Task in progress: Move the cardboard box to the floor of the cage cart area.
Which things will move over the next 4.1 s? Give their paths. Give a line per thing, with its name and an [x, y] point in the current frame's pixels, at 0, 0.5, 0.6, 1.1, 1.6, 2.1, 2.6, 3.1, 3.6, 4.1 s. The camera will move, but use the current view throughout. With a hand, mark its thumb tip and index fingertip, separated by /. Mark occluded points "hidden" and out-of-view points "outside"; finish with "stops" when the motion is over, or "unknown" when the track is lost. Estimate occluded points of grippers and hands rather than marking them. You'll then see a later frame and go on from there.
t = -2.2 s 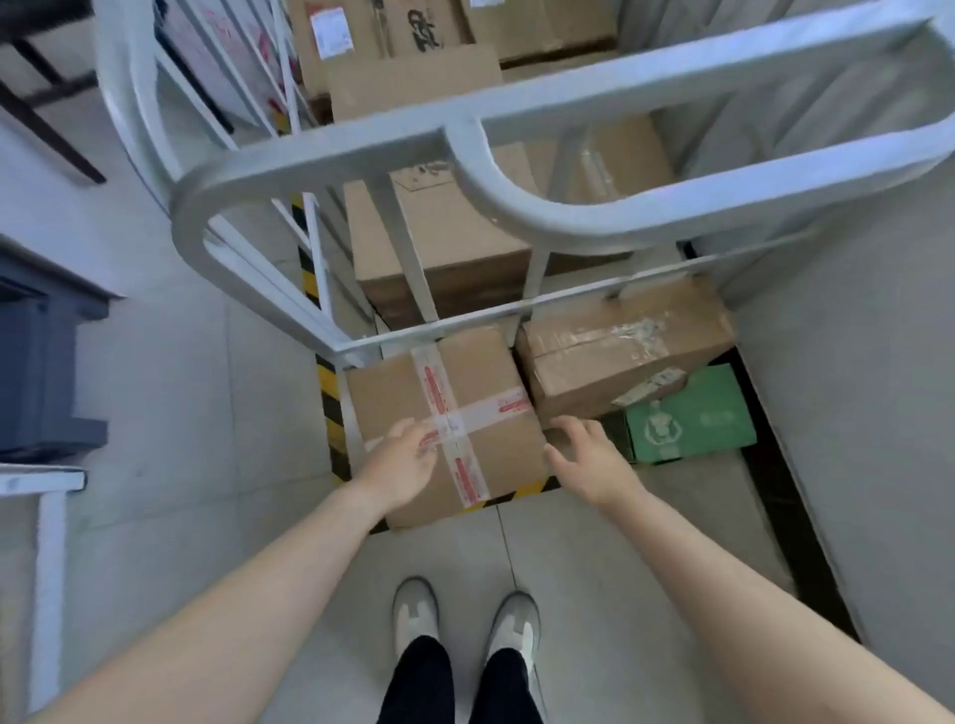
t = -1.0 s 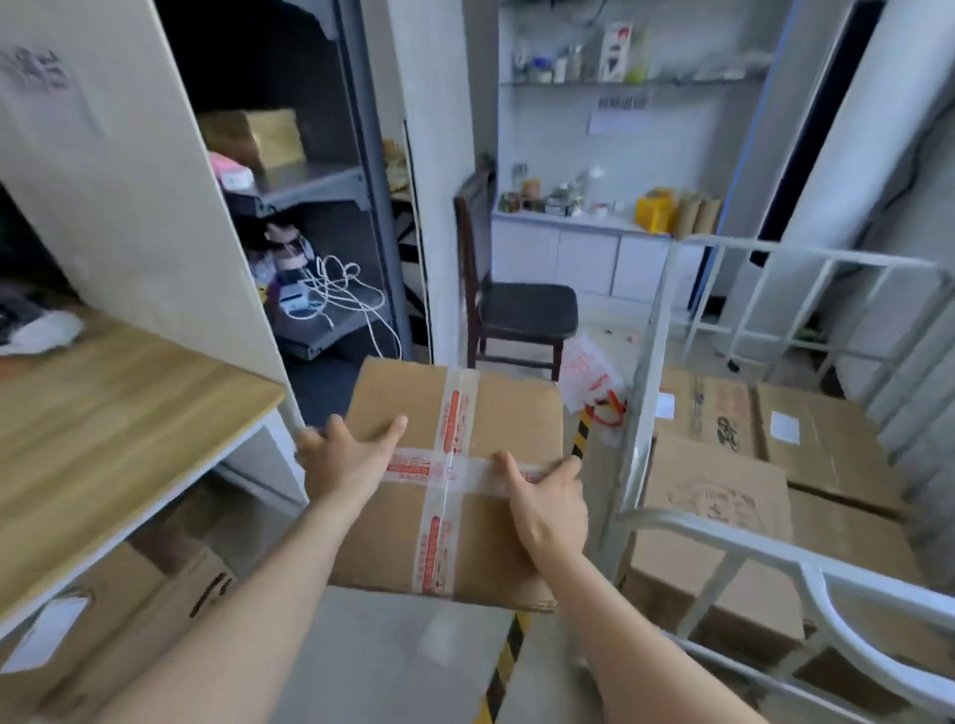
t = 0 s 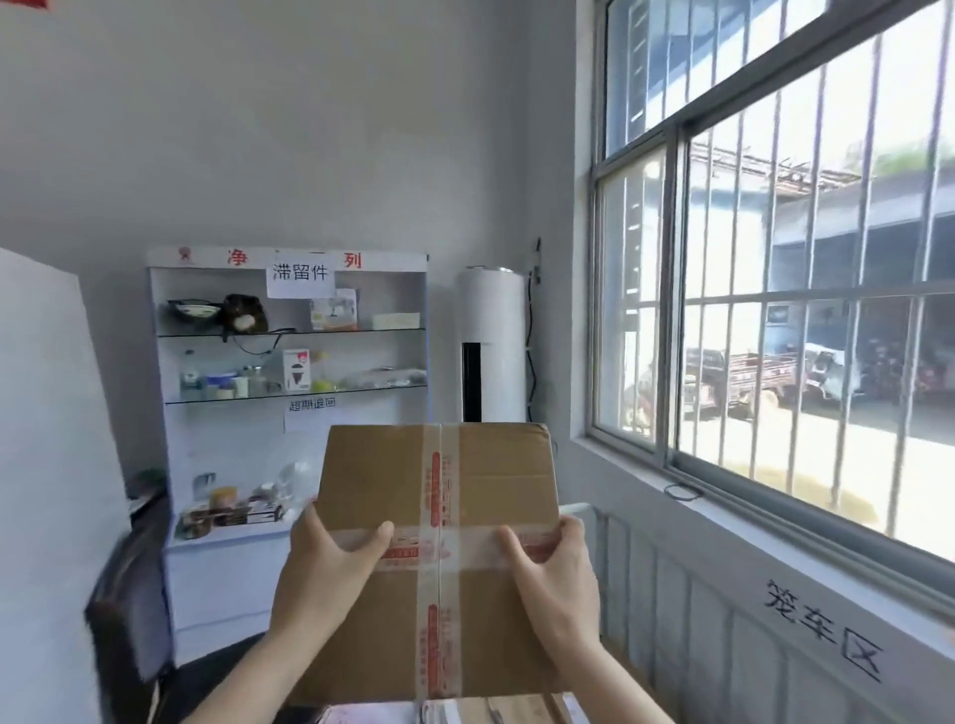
cardboard box with red-and-white crossed tape: [437, 560] [584, 558] [609, 596] outside outside outside outside stops
left hand: [391, 515]/[314, 495] [561, 526]/[535, 498] [590, 563]/[564, 529] [637, 717]/[626, 676] outside outside [606, 673]/[618, 672] [688, 544]/[725, 549] outside unknown
right hand: [503, 528]/[538, 527] [670, 586]/[698, 590] [695, 640]/[731, 648] outside outside outside outside [687, 612]/[746, 620] outside unknown

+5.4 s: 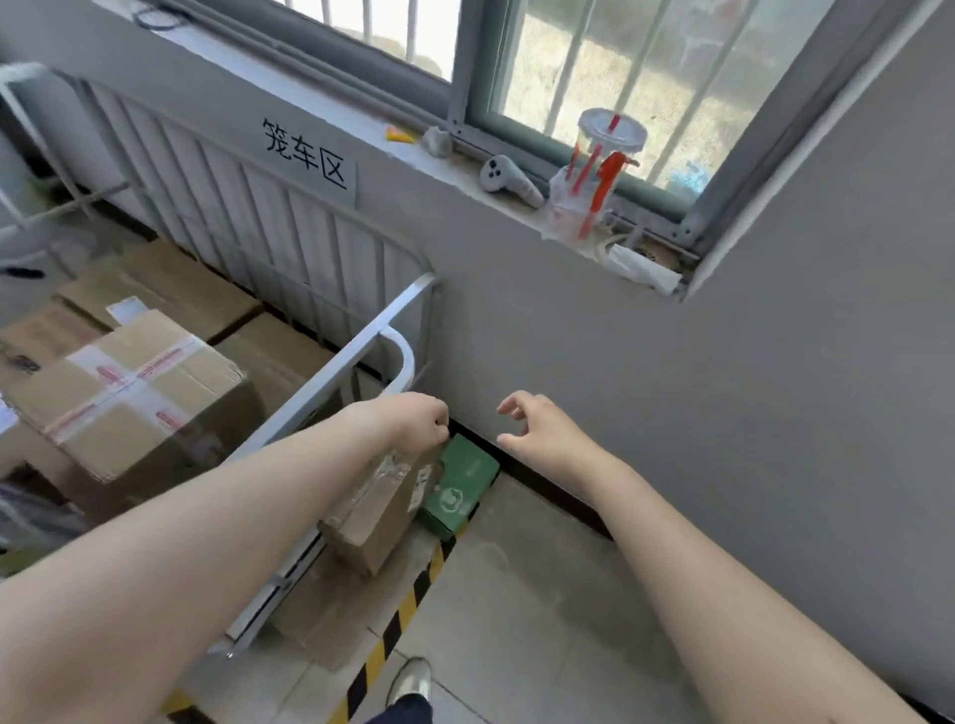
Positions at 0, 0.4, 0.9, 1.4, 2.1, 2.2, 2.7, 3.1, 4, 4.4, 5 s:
worn flat cardboard box: [380, 508] [380, 508] [380, 508] [398, 497] [393, 557] [380, 606] outside hidden hidden outside outside
left hand: [444, 425]/[440, 428] [441, 385]/[439, 384] [419, 433]/[405, 445] [369, 493]/[350, 516] [277, 650]/[282, 694] outside unknown
right hand: [500, 431]/[499, 411] [477, 380]/[472, 368] [436, 408]/[431, 401] [413, 431]/[425, 416] [438, 441]/[448, 440] [427, 458]/[434, 468] outside unknown

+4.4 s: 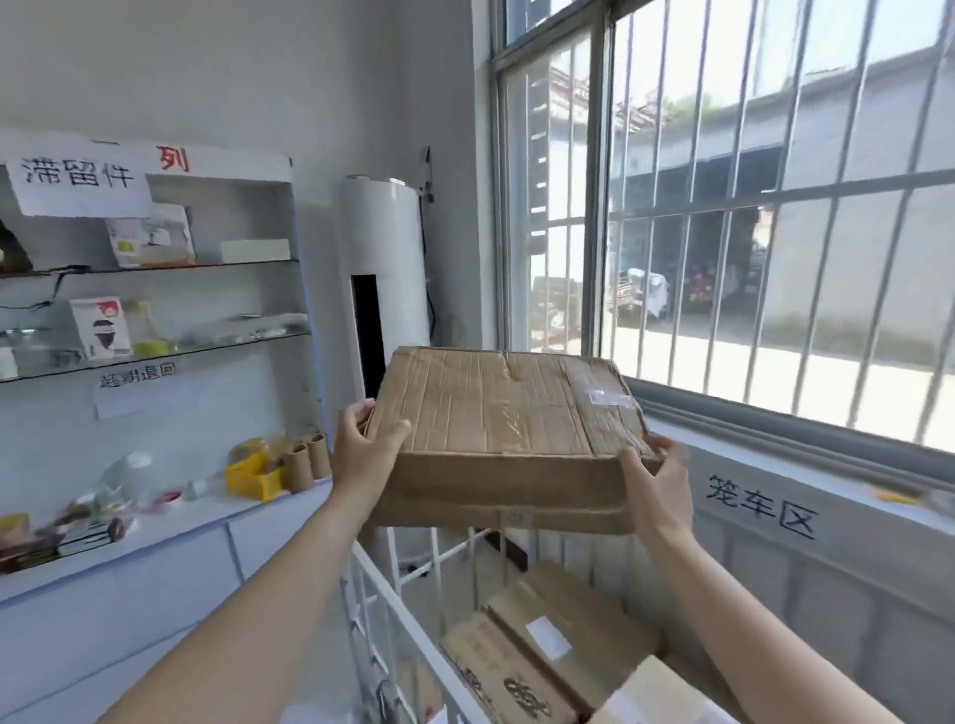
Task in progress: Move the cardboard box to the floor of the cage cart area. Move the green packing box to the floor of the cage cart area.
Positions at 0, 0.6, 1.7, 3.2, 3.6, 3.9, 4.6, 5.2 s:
worn flat cardboard box: [507, 436] [583, 501] [511, 694] [546, 659] stops
left hand: [405, 419]/[379, 402] [490, 431]/[491, 429] [460, 624]/[459, 608] [689, 519]/[710, 524] [926, 689]/[942, 688] [908, 687]/[917, 688] outside outside
right hand: [621, 443]/[646, 436] [626, 494]/[643, 510] [504, 684]/[548, 688] [691, 580]/[710, 587] outside outside outside outside

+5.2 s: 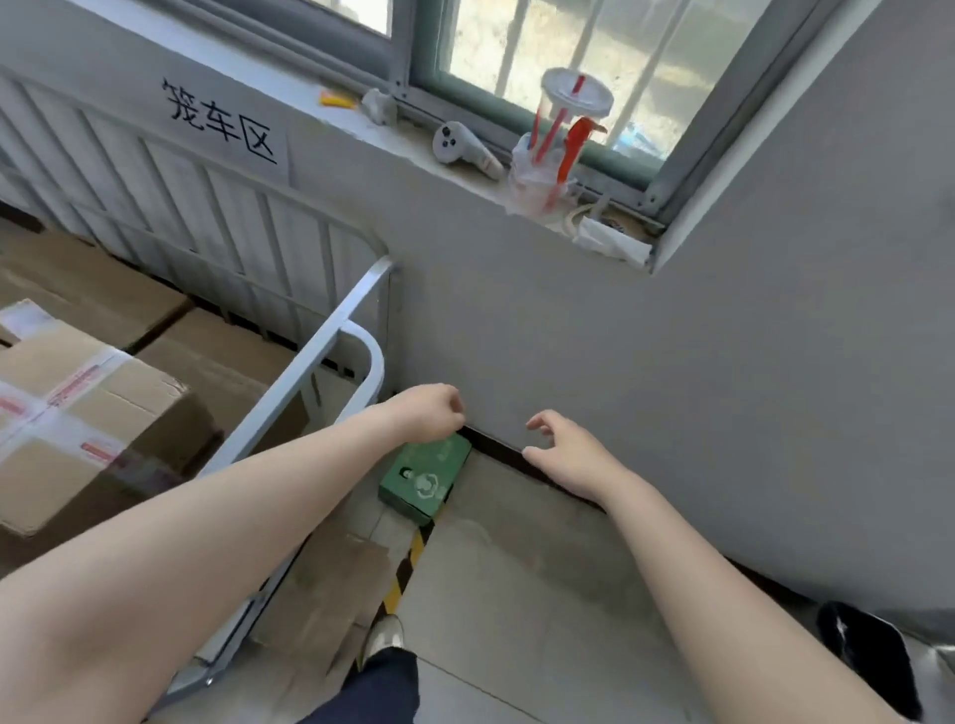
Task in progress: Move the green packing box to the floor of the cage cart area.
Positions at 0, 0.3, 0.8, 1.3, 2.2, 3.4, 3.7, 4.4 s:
green packing box: [425, 475] [425, 475] [425, 475] [423, 471] [456, 527] [175, 203] [172, 232] [207, 367]
left hand: [459, 413]/[461, 411] [447, 413]/[441, 413] [430, 472]/[423, 470] [410, 491]/[382, 501] [407, 587]/[322, 636] [15, 166]/outside [34, 183]/outside [198, 342]/[154, 322]
right hand: [529, 449]/[526, 426] [531, 411]/[528, 396] [483, 435]/[483, 430] [442, 450]/[446, 430] [503, 448]/[514, 418] [249, 110]/[270, 109] [205, 163]/[246, 149] [227, 338]/[253, 341]

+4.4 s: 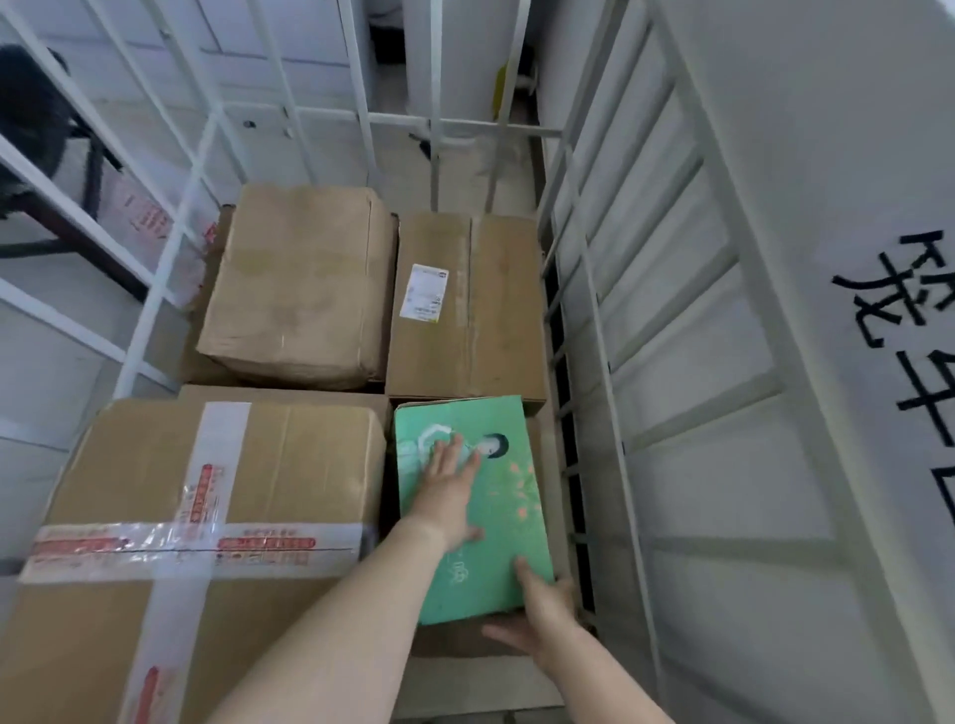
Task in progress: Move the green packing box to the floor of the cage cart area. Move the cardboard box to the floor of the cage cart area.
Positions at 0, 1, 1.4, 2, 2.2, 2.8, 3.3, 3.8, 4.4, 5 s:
green packing box: [472, 505] [504, 497] stops
left hand: [478, 529]/[475, 445] outside unknown
right hand: [510, 557]/[533, 576] outside unknown

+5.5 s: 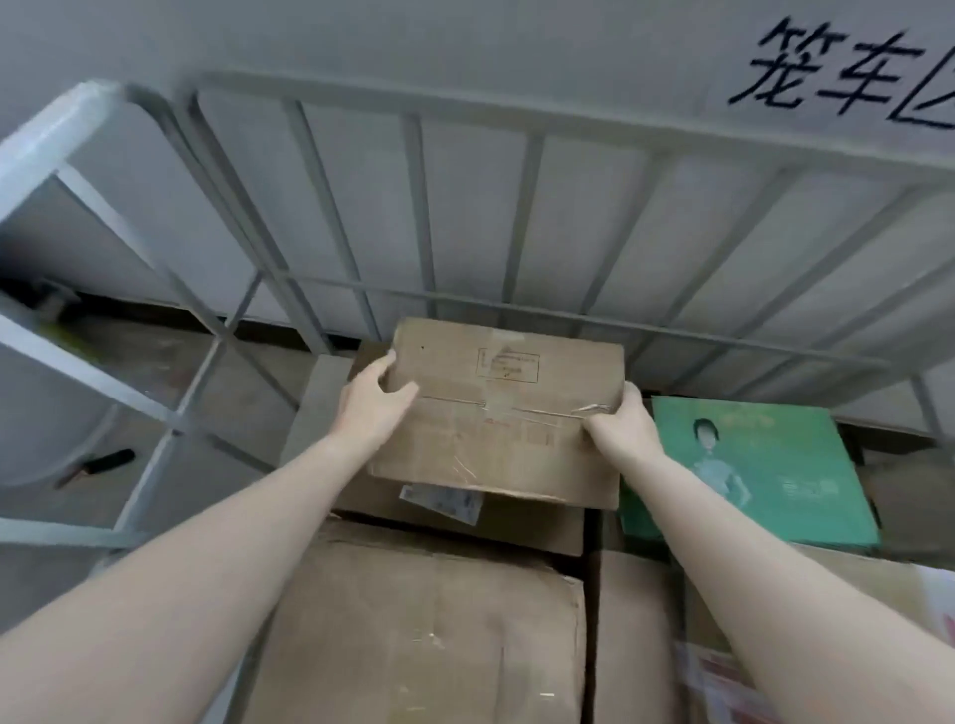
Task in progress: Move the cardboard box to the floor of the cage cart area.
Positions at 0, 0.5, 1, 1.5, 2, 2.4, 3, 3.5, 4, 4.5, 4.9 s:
cardboard box with red-and-white crossed tape: [836, 634] [836, 634] [836, 634] [836, 634] outside [809, 673] [845, 718] stops
worn flat cardboard box: [425, 634] [425, 634] [417, 680] [438, 670] [426, 666] stops
cardboard box with clear tape and stamp: [500, 411] [476, 440] [479, 448] stops
left hand: [415, 379]/[390, 349] [410, 423]/[385, 384] [301, 540]/[269, 563] [411, 595]/[394, 577] [824, 640]/[728, 598] [769, 650]/[682, 599] outside unknown
right hand: [598, 418]/[613, 384] [563, 442]/[586, 419] [563, 592]/[588, 572] [582, 644]/[600, 580] outside outside outside unknown

